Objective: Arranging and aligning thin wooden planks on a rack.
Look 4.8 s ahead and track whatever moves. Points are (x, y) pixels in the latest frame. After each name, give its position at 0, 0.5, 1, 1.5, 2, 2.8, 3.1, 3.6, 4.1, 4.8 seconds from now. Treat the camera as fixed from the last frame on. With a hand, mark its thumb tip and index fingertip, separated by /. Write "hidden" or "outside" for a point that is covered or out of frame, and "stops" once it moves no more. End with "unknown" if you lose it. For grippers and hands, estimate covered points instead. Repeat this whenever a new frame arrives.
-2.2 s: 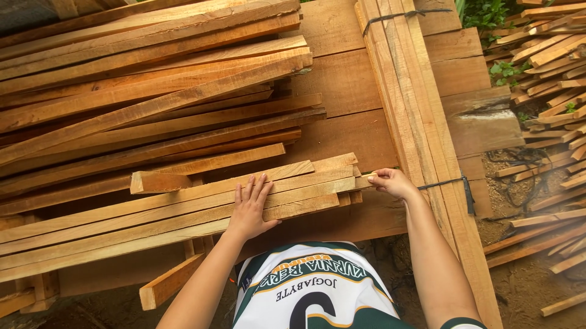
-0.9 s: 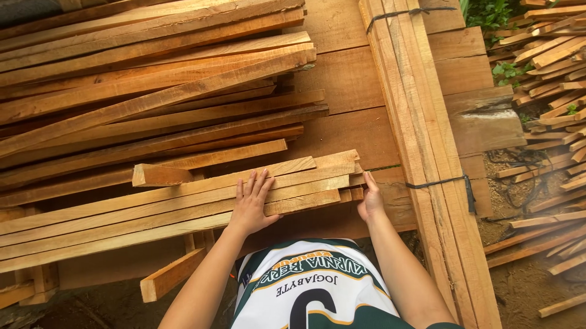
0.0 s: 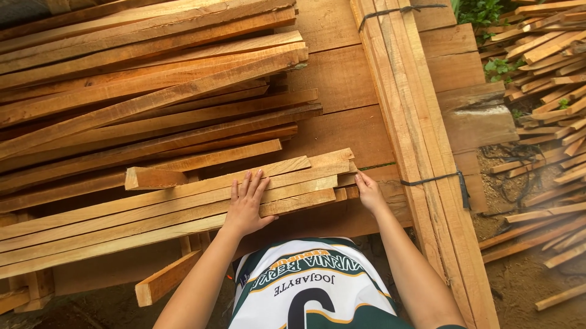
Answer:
bundle of thin pale wooden planks: (181, 214) (181, 213) (175, 214) (178, 213) (182, 212) (180, 211) (177, 212) (176, 210) (178, 207) (187, 201)
left hand: (274, 219)/(268, 179) (273, 218)/(268, 179) (271, 219)/(265, 179) (273, 216)/(267, 176) (275, 215)/(268, 176) (274, 213)/(268, 175) (271, 215)/(267, 176) (271, 214)/(266, 175) (271, 180)/(257, 159) (282, 166)/(276, 157)
right hand: (358, 177)/(356, 171) (352, 178)/(356, 171) (370, 162)/(359, 160) (347, 146)/(347, 147) (339, 202)/(338, 184) (367, 152)/(357, 162) (359, 152)/(356, 162) (354, 143)/(342, 141) (344, 140)/(334, 141) (347, 132)/(330, 140)

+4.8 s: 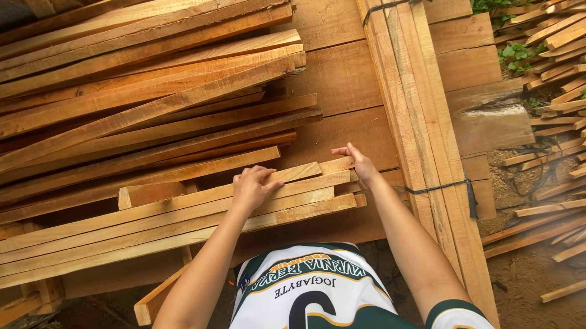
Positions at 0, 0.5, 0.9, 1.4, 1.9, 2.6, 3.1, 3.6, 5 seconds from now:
left hand: (280, 183)/(274, 173) (312, 176)/(310, 164) (314, 176)/(312, 163) (297, 232)/(278, 176) (289, 231)/(277, 180) (288, 231)/(276, 181) (288, 230)/(277, 179) (289, 230)/(277, 181) (286, 229)/(275, 185)
right hand: (349, 145)/(330, 153) (348, 144)/(331, 149) (346, 149)/(330, 153) (348, 173)/(351, 177) (347, 178)/(350, 175) (376, 138)/(365, 140) (361, 181)/(363, 181) (333, 196)/(344, 199) (381, 147)/(366, 152)

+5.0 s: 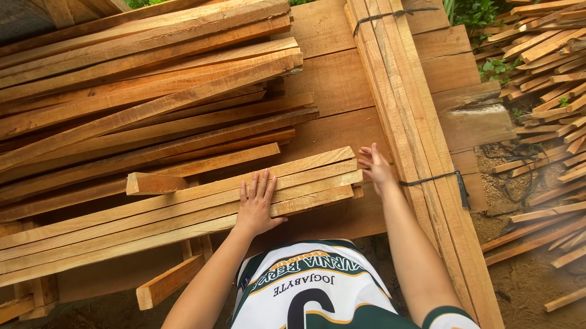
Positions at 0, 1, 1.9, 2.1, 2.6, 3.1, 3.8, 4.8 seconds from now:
right hand: (372, 140)/(359, 148) (345, 191)/(351, 191) (374, 172)/(371, 181) (378, 150)/(363, 154) (357, 156)/(353, 161) (374, 139)/(354, 140) (364, 135)/(348, 133) (363, 158)/(351, 159)

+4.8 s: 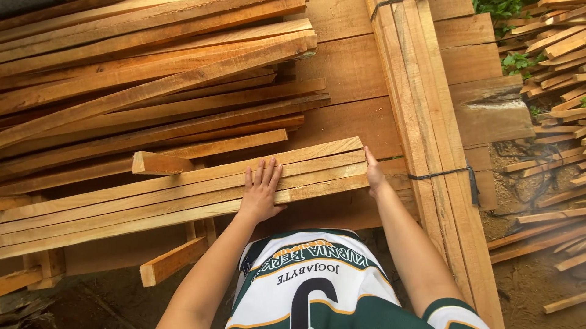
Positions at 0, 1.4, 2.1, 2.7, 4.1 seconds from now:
bundle of thin pale wooden planks: (185, 196) (186, 200) (186, 196) (183, 196) (120, 216)
left hand: (283, 208)/(280, 166) (284, 209)/(279, 166) (286, 207)/(278, 163) (286, 206)/(275, 160) (139, 244)/(128, 208)
right hand: (374, 149)/(361, 150) (360, 130)/(343, 128) (388, 120)/(367, 118) (357, 135)/(341, 133) (198, 232)/(187, 197)

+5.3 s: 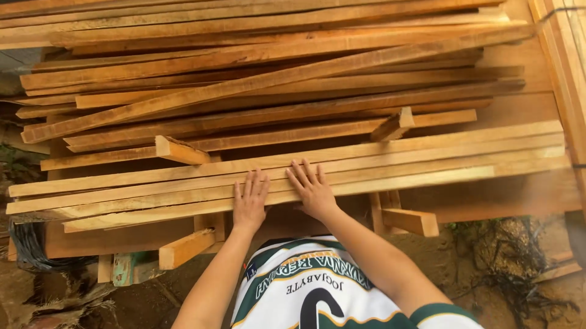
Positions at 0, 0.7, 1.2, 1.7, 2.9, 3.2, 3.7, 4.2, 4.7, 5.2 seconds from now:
bundle of thin pale wooden planks: (288, 179) (278, 177) (279, 182) (278, 184) (238, 179) (214, 183) (187, 180) (190, 182) (184, 181) (195, 182)
left hand: (264, 210)/(266, 179) (268, 207)/(271, 219) (254, 191)/(266, 190) (258, 183)/(265, 192) (155, 250)/(164, 245) (105, 213)/(144, 207) (91, 212)/(129, 201) (90, 207)/(116, 205) (83, 208)/(100, 211) (118, 178)/(112, 180)
right hand: (298, 209)/(288, 171) (272, 173)/(285, 151) (266, 175)/(281, 161) (275, 179)/(286, 171) (169, 200)/(164, 190) (128, 186)/(146, 166) (89, 174)/(135, 176) (105, 168)/(138, 175) (103, 170)/(130, 171) (146, 193)/(133, 173)

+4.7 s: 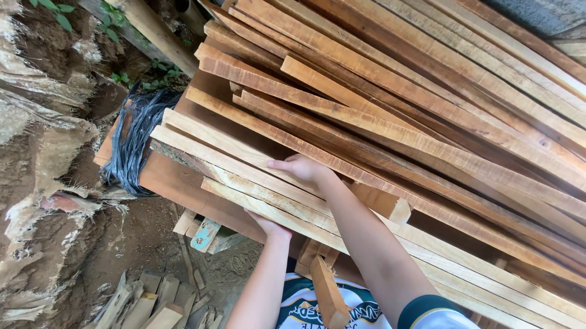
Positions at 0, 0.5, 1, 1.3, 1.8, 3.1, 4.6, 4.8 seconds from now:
bundle of thin pale wooden planks: (357, 233) (393, 260) (429, 284) (441, 285) (439, 283) (441, 282) (453, 290) (435, 279)
left hand: (240, 200)/(240, 200) (322, 215)/(301, 202) (378, 275)/(360, 239) (421, 317)/(437, 258) (403, 294)/(436, 275) (403, 291)/(441, 275) (433, 313)/(422, 322) (409, 290)/(408, 289)
right hand: (273, 167)/(283, 171) (318, 227)/(320, 202) (425, 293)/(443, 269) (437, 327)/(467, 277) (435, 318)/(459, 281) (432, 309)/(467, 277) (456, 281)/(472, 267) (458, 286)/(457, 262)

